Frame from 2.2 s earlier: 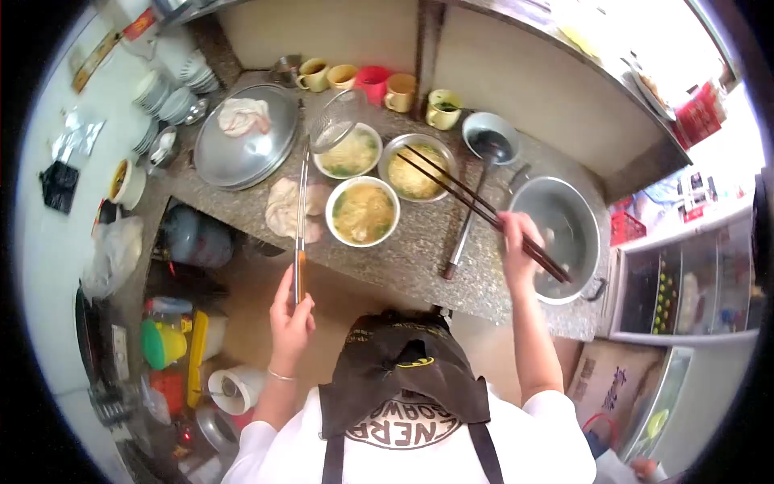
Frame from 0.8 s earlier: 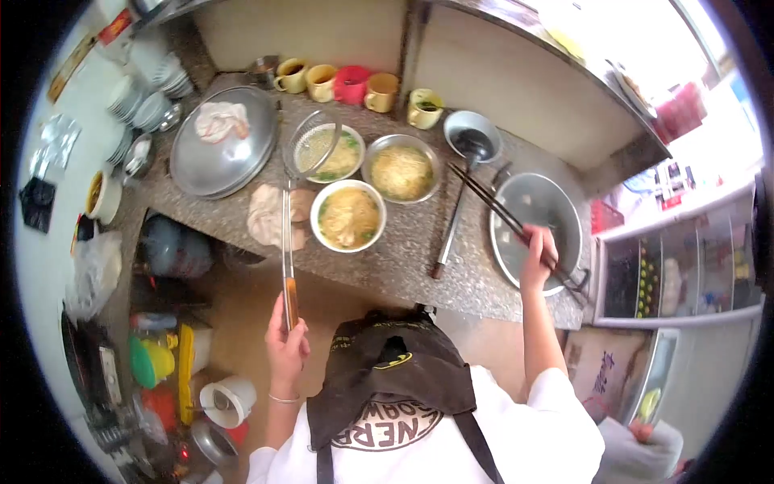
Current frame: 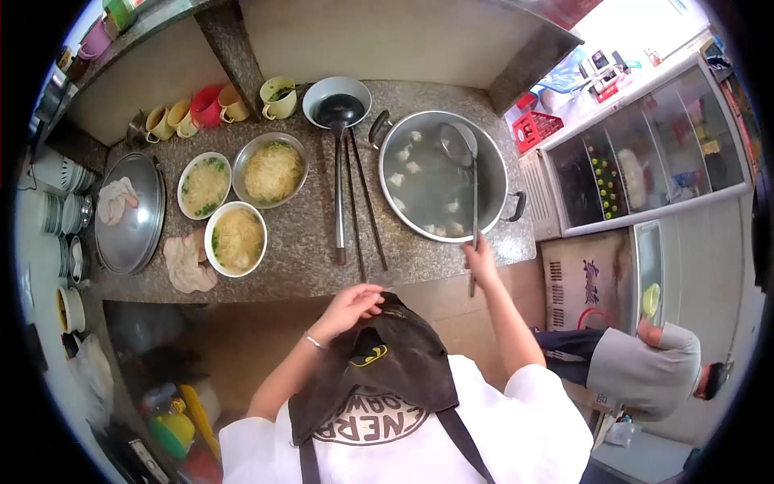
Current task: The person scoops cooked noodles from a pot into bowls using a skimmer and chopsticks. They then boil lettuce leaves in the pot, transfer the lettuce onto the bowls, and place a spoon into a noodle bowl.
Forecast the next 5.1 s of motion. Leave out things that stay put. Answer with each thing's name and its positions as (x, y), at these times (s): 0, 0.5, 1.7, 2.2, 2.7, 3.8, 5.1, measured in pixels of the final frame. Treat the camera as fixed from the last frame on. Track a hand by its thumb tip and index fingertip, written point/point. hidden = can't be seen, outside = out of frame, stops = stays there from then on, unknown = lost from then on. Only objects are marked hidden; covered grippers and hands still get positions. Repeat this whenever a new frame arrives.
wire skimmer with wooden handle: (474, 196) (461, 180) (477, 216) (469, 202) (235, 211) (475, 220) (466, 227)
scoop of wontons: (406, 163) (406, 163) (424, 179) (435, 157) (213, 167) (205, 187) (205, 187)
scoop of wontons: (443, 227) (443, 227) (443, 227) (443, 227) (443, 227) (443, 227) (432, 199)
left hand: (374, 295)/(381, 291) (333, 293)/(335, 289) (369, 290)/(369, 286) (326, 302)/(329, 299) (270, 343)/(273, 337) (346, 322)/(345, 318) (358, 363)/(356, 358)
right hand: (463, 244)/(468, 231) (453, 200)/(453, 202) (514, 254)/(495, 251) (492, 246)/(477, 239) (268, 249)/(264, 237) (501, 246)/(495, 228) (493, 241)/(481, 246)

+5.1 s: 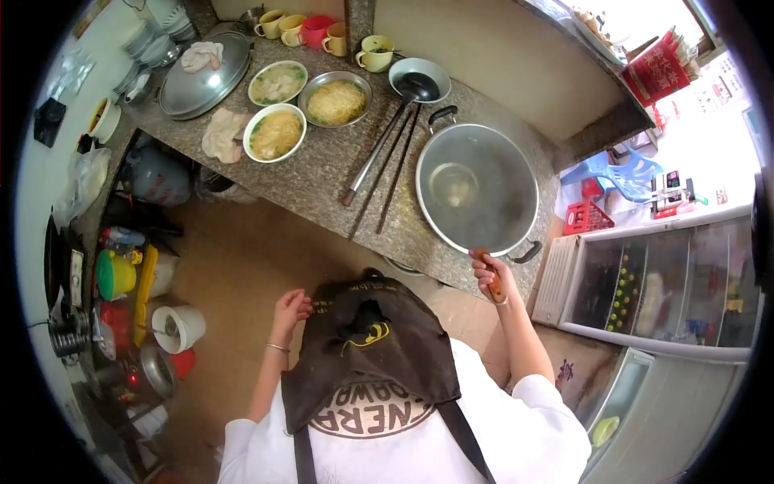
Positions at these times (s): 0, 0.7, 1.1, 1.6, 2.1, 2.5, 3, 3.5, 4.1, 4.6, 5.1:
wire skimmer with wooden handle: (469, 227) (489, 222) (399, 142) (395, 117) (458, 163) (480, 198) (481, 214) (427, 128) (382, 120) (420, 119) (415, 123)
scoop of wontons: (453, 190) (472, 179) (377, 97) (342, 103) stops
left hand: (301, 294)/(303, 291) (283, 289)/(287, 286) (272, 295)/(277, 292) (267, 305)/(271, 304) (290, 262)/(295, 259) (308, 274)/(310, 272) (317, 278)/(319, 276) (304, 281)/(308, 278) (272, 310)/(276, 308) (253, 318)/(258, 318) (239, 316)/(243, 315)
right hand: (487, 255)/(474, 254) (506, 253)/(494, 250) (405, 187)/(402, 184) (390, 176)/(392, 158) (446, 221)/(454, 205) (472, 217)/(470, 219) (501, 245)/(488, 240) (429, 191)/(429, 176) (380, 182)/(378, 167) (407, 166)/(424, 150) (382, 196)/(369, 184)

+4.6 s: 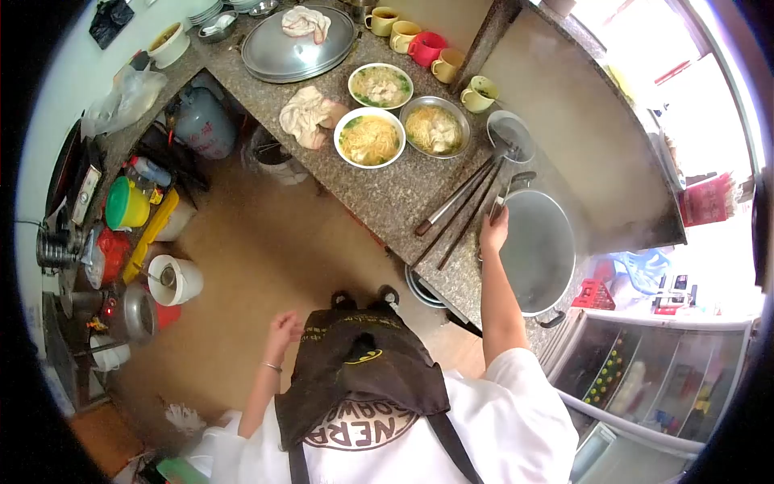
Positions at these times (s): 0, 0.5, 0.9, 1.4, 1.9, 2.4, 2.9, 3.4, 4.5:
pair of long dark chopsticks: (463, 214) (458, 219) (453, 223) (523, 206) (507, 177) (473, 189) (472, 187) (499, 173) (500, 159)
left hand: (294, 316)/(296, 316) (276, 309)/(278, 307) (268, 305)/(272, 304) (290, 268)/(292, 268) (307, 230)/(308, 233) (308, 219)/(308, 223) (293, 201)/(295, 205) (298, 191)/(301, 195) (303, 196)/(304, 200)
right hand: (487, 218)/(504, 208) (456, 237)/(448, 222) (439, 245)/(437, 234) (510, 187)/(505, 205) (495, 158)/(492, 160) (476, 167)/(467, 166) (481, 176)/(472, 173) (511, 163)/(503, 160) (489, 134)/(483, 140)

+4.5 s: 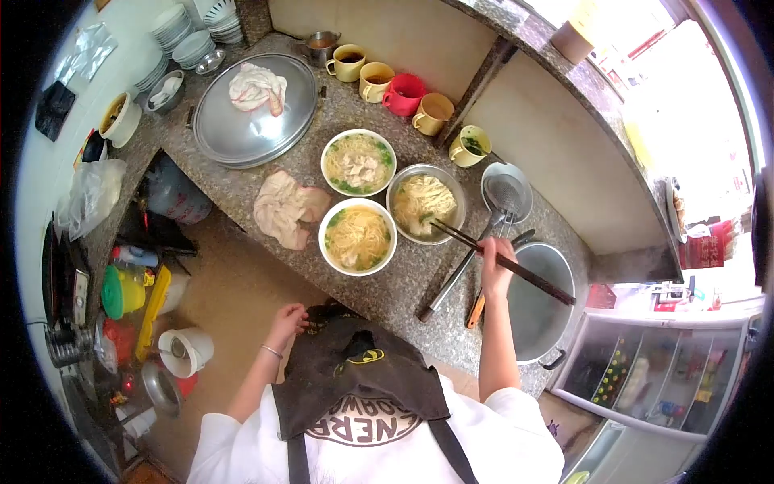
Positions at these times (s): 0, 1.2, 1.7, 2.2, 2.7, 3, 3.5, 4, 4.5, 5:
pair of long dark chopsticks: (502, 260) (525, 277) (491, 278) (494, 275) (520, 336) (464, 323) (466, 305) stops
left hand: (302, 308)/(303, 307) (300, 317)/(302, 316) (298, 303)/(301, 302) (297, 316)/(299, 314) (289, 317)/(292, 317) (296, 307)/(297, 306) (276, 330)/(276, 327) (348, 398)/(330, 396) (331, 344)/(325, 338) (337, 294)/(332, 291)
right hand: (491, 240)/(484, 245) (525, 261)/(515, 265) (478, 264)/(477, 265) (483, 258)/(479, 260) (527, 325)/(516, 327) (460, 324)/(462, 320) (429, 349)/(429, 339) (384, 336)/(392, 320) (359, 307)/(362, 301) (363, 297)/(371, 287)

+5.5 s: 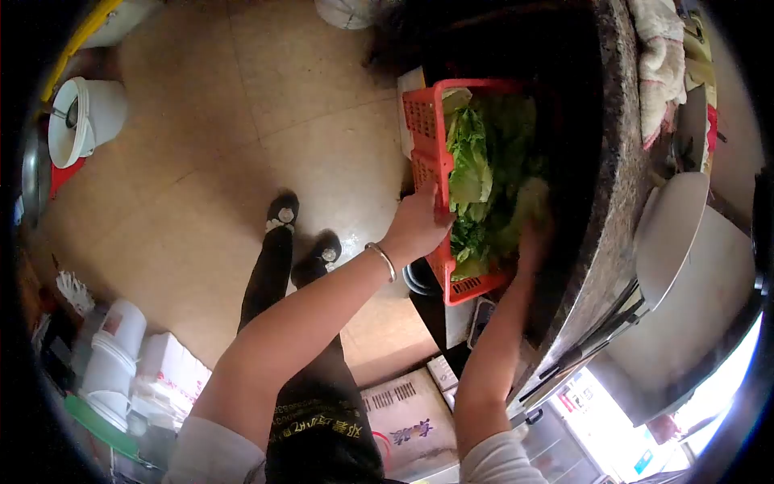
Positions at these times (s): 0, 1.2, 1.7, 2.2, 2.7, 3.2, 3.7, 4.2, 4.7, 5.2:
red plastic basket of greens: (472, 188) (484, 187) (482, 173) (480, 210) (480, 205) (479, 202) (480, 197) (478, 193) (490, 182) (592, 364)
bunch of large lettuce leaves: (528, 206) (538, 211) (451, 315) (571, 417) (591, 358) stops
bunch of small lettuce leaves: hidden hidden hidden hidden hidden hidden hidden (475, 222) (494, 289) (521, 393)
left hand: (450, 214)/(439, 194) (456, 219)/(447, 189) (457, 213)/(447, 198) (451, 211)/(444, 189) (446, 207)/(442, 180) (447, 214)/(437, 190) (455, 218)/(441, 194) (458, 217)/(445, 189) (495, 210)/(478, 186) (559, 456)/(559, 433)
right hand: (525, 215)/(548, 213) (559, 202)/(555, 200) (484, 331)/(463, 313) (582, 425)/(575, 413) (479, 325)/(480, 312) (496, 260)/(508, 248) (479, 248)/(490, 240) (482, 229)/(490, 224) (498, 309)/(494, 291) (552, 447)/(556, 433)

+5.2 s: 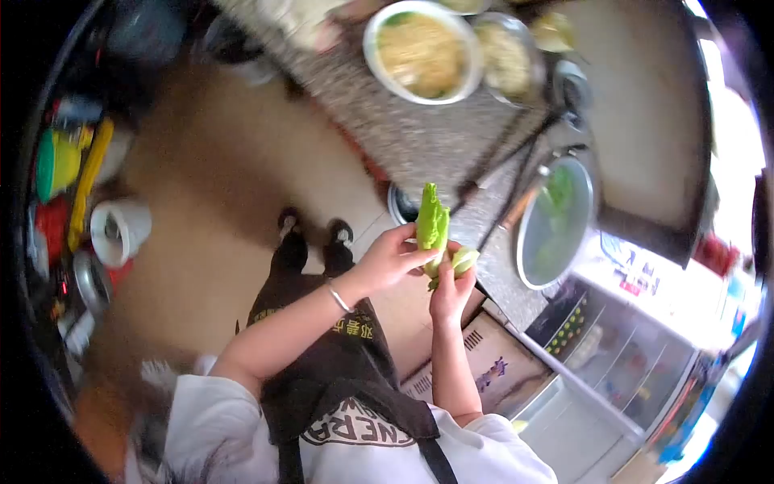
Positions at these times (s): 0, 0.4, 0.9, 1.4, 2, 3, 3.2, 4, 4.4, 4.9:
wire skimmer with wooden handle: (547, 157) (547, 157) (547, 157) (547, 157) (547, 157) (557, 142) (546, 135) (561, 258) (553, 276) (559, 298)
bunch of large lettuce leaves: (558, 206) (558, 206) (558, 206) (558, 206) (558, 206) (558, 206) (558, 206) (558, 206) (552, 202) (544, 217)
bunch of small lettuce leaves: (438, 236) (567, 236) (578, 231) (574, 218) (568, 213) (539, 220) (539, 220) (539, 220) (547, 263) (544, 271)
left hand: (436, 253)/(438, 237) (603, 260)/(594, 246) (603, 259)/(602, 251) (603, 249)/(601, 244) (604, 253)/(598, 236) (347, 204)/(340, 193) (312, 126)/(309, 117) (406, 124)/(399, 119) (360, 162)/(354, 152) (403, 170)/(397, 161)
right hand: (446, 255)/(448, 244) (594, 271)/(597, 261) (606, 257)/(604, 251) (600, 251)/(597, 244) (588, 254)/(592, 244) (521, 196)/(550, 193) (512, 184)/(528, 189) (539, 283)/(535, 285) (537, 306)/(546, 299) (536, 334)/(536, 329)

